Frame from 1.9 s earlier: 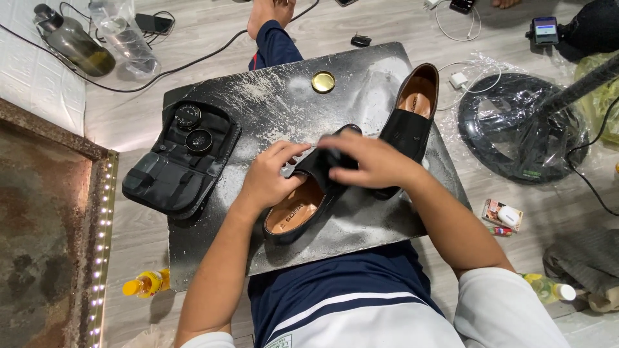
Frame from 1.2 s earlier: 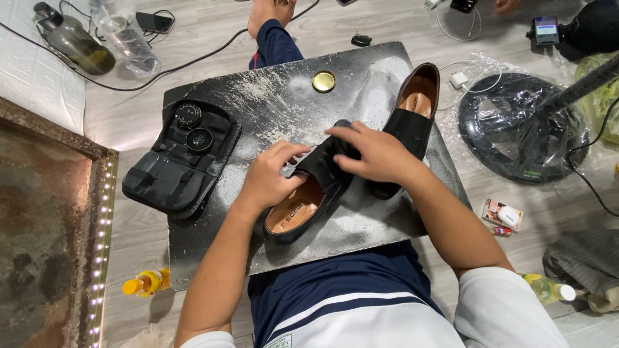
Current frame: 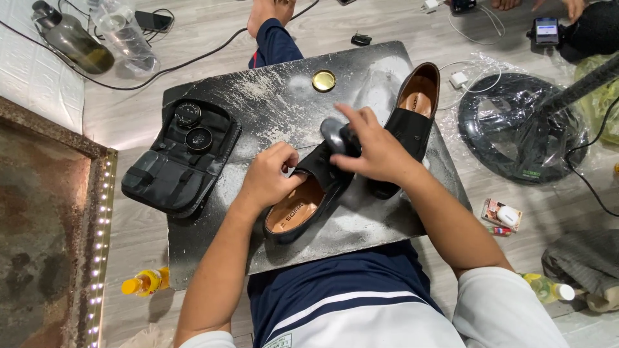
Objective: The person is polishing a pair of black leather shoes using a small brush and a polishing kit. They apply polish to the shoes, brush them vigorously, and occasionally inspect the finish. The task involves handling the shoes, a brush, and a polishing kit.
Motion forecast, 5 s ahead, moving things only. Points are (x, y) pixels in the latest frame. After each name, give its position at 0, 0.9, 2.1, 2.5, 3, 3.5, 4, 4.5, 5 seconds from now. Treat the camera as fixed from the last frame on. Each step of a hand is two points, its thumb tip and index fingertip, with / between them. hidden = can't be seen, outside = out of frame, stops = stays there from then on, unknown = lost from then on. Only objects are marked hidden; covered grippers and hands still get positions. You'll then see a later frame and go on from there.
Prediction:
small oval black shoe brush: (339, 136) (335, 155) (334, 161) (341, 142) (335, 157) (343, 138) (336, 153) (343, 146) (342, 141)
left hand: (305, 176)/(292, 167) (301, 179)/(286, 176) (301, 179)/(284, 179) (303, 180)/(286, 179) (303, 180)/(284, 179) (305, 179)/(285, 180) (304, 177)/(284, 179) stops
right hand: (334, 162)/(335, 105) (338, 172)/(322, 137) (337, 180)/(318, 148) (339, 157)/(331, 128) (339, 172)/(321, 142) (340, 151)/(337, 119) (336, 168)/(326, 137) (339, 161)/(334, 130) (341, 158)/(336, 127)

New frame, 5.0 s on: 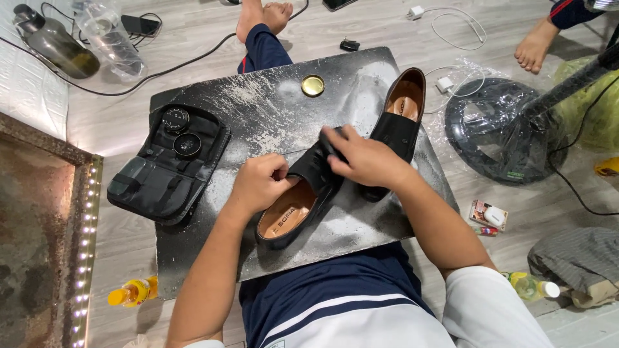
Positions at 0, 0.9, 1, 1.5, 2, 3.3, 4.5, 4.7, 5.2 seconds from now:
small oval black shoe brush: (333, 145) (331, 146) (328, 162) (334, 143) (329, 156) (330, 150) (321, 160) (322, 159) (335, 143)
left hand: (296, 182)/(278, 180) (297, 182)/(277, 179) (297, 182)/(277, 178) (307, 183)/(282, 177) (296, 182)/(300, 172) (300, 175)/(310, 180) (301, 167)/(287, 172) stops
right hand: (332, 161)/(326, 131) (328, 157)/(318, 135) (326, 173)/(309, 150) (330, 153)/(321, 130) (330, 163)/(315, 142) (327, 155)/(319, 135) (324, 173)/(306, 148) (322, 175)/(306, 149) (332, 155)/(320, 132)

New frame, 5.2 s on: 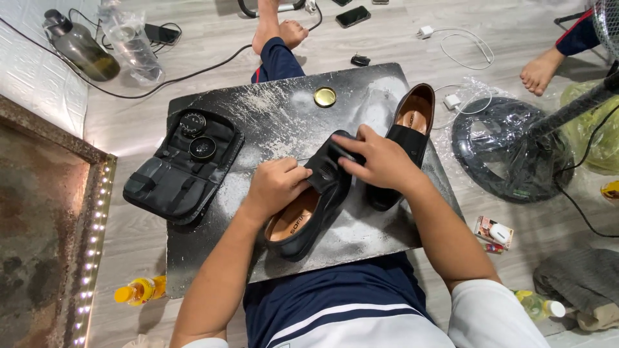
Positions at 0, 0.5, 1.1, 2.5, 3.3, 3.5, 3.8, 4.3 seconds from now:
small oval black shoe brush: (347, 152) (345, 157) (350, 148) (345, 168) (343, 168) (341, 166) (346, 157) (345, 155)
left hand: (311, 176)/(303, 176) (310, 176)/(301, 177) (314, 179)/(304, 178) (308, 179)/(308, 178) (293, 180)/(294, 175) (297, 181)/(298, 176) (300, 180)/(304, 175) (311, 179)/(303, 180)
right hand: (343, 163)/(333, 141) (338, 169)/(331, 149) (345, 159)/(337, 135) (345, 184)/(331, 159) (343, 181)/(327, 161) (341, 177)/(326, 155) (345, 170)/(331, 148) (342, 163)/(330, 143)

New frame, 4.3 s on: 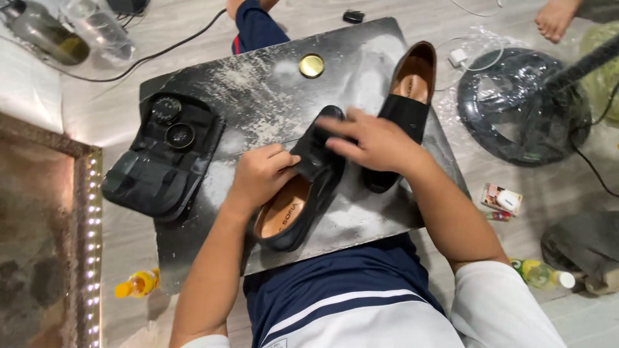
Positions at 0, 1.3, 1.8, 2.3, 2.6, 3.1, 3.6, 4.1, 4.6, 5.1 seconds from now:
black leather loafer: (305, 180) (296, 181) (290, 181) (291, 184) (294, 183) (297, 187) (298, 188) (299, 185) (304, 193) (303, 191)
small oval black shoe brush: (334, 135) outside (450, 114) (315, 134) (324, 127) (312, 152) (318, 144) (320, 148) (332, 141) (329, 143)
left hand: (299, 163)/(290, 165) (280, 163)/(273, 156) (279, 158)/(270, 155) (283, 158)/(271, 156) (289, 160)/(277, 156) (291, 167)/(276, 164) (291, 164)/(279, 165) (291, 163)/(277, 165) (293, 177)/(279, 177) (289, 174)/(281, 170)
right hand: (330, 145)/(317, 122) outside (618, 105)/outside (310, 148)/(299, 123) (320, 143)/(309, 119) (316, 165)/(297, 143) (313, 158)/(299, 137) (322, 164)/(304, 142) (333, 159)/(316, 125) (334, 157)/(316, 129)

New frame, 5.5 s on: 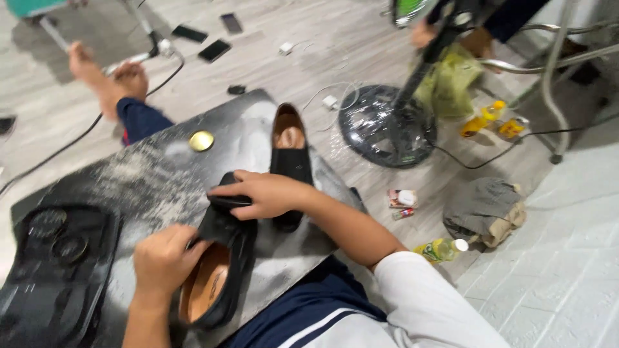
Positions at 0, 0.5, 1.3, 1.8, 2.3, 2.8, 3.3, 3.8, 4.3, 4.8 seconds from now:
small oval black shoe brush: (230, 200) (235, 195) (226, 196) (227, 213) (229, 195) (226, 196) (232, 198) (236, 210) (242, 192) (239, 215)
left hand: (203, 239)/(192, 237) (207, 231)/(189, 237) (214, 232)/(193, 241) stops
right hand: (240, 213)/(212, 191) (233, 212)/(210, 193) (219, 209)/(205, 198) (223, 226)/(204, 218) (226, 208)/(208, 199) (225, 208)/(208, 196) (224, 215)/(212, 201) (226, 232)/(212, 211) (230, 213)/(220, 195) (232, 237)/(208, 220)

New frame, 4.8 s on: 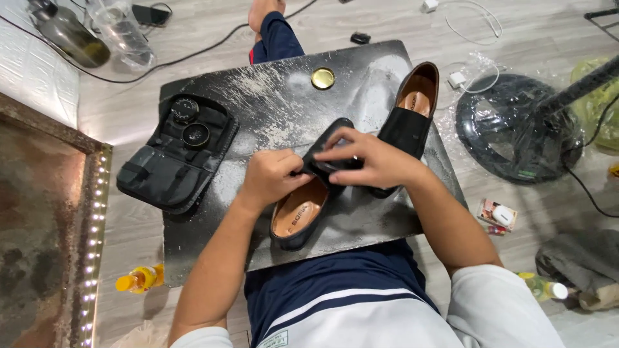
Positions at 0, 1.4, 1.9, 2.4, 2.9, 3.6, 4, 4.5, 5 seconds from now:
black leather loafer: (311, 187) (319, 179) (319, 174) stops
small oval black shoe brush: (337, 163) (354, 104) (355, 122) stops
smartphone with flower wallpaper: hidden hidden hidden hidden hidden (509, 175) (525, 159) (526, 160) (495, 163)
left hand: (314, 172)/(292, 173) (309, 166)/(313, 154) (301, 167)/(316, 134) (291, 169)/(315, 132) (299, 169)/(326, 149) (300, 167)/(316, 156) (299, 165)/(313, 155) (299, 162)/(319, 147) (303, 164)/(323, 146)
right hand: (332, 181)/(315, 157) (354, 125)/(353, 100) (531, 133)/(534, 110) (436, 224)/(454, 204) (433, 214)/(451, 193) (481, 194)/(543, 180) (493, 179)/(559, 170) (483, 172)/(540, 168) (467, 184)/(513, 161)

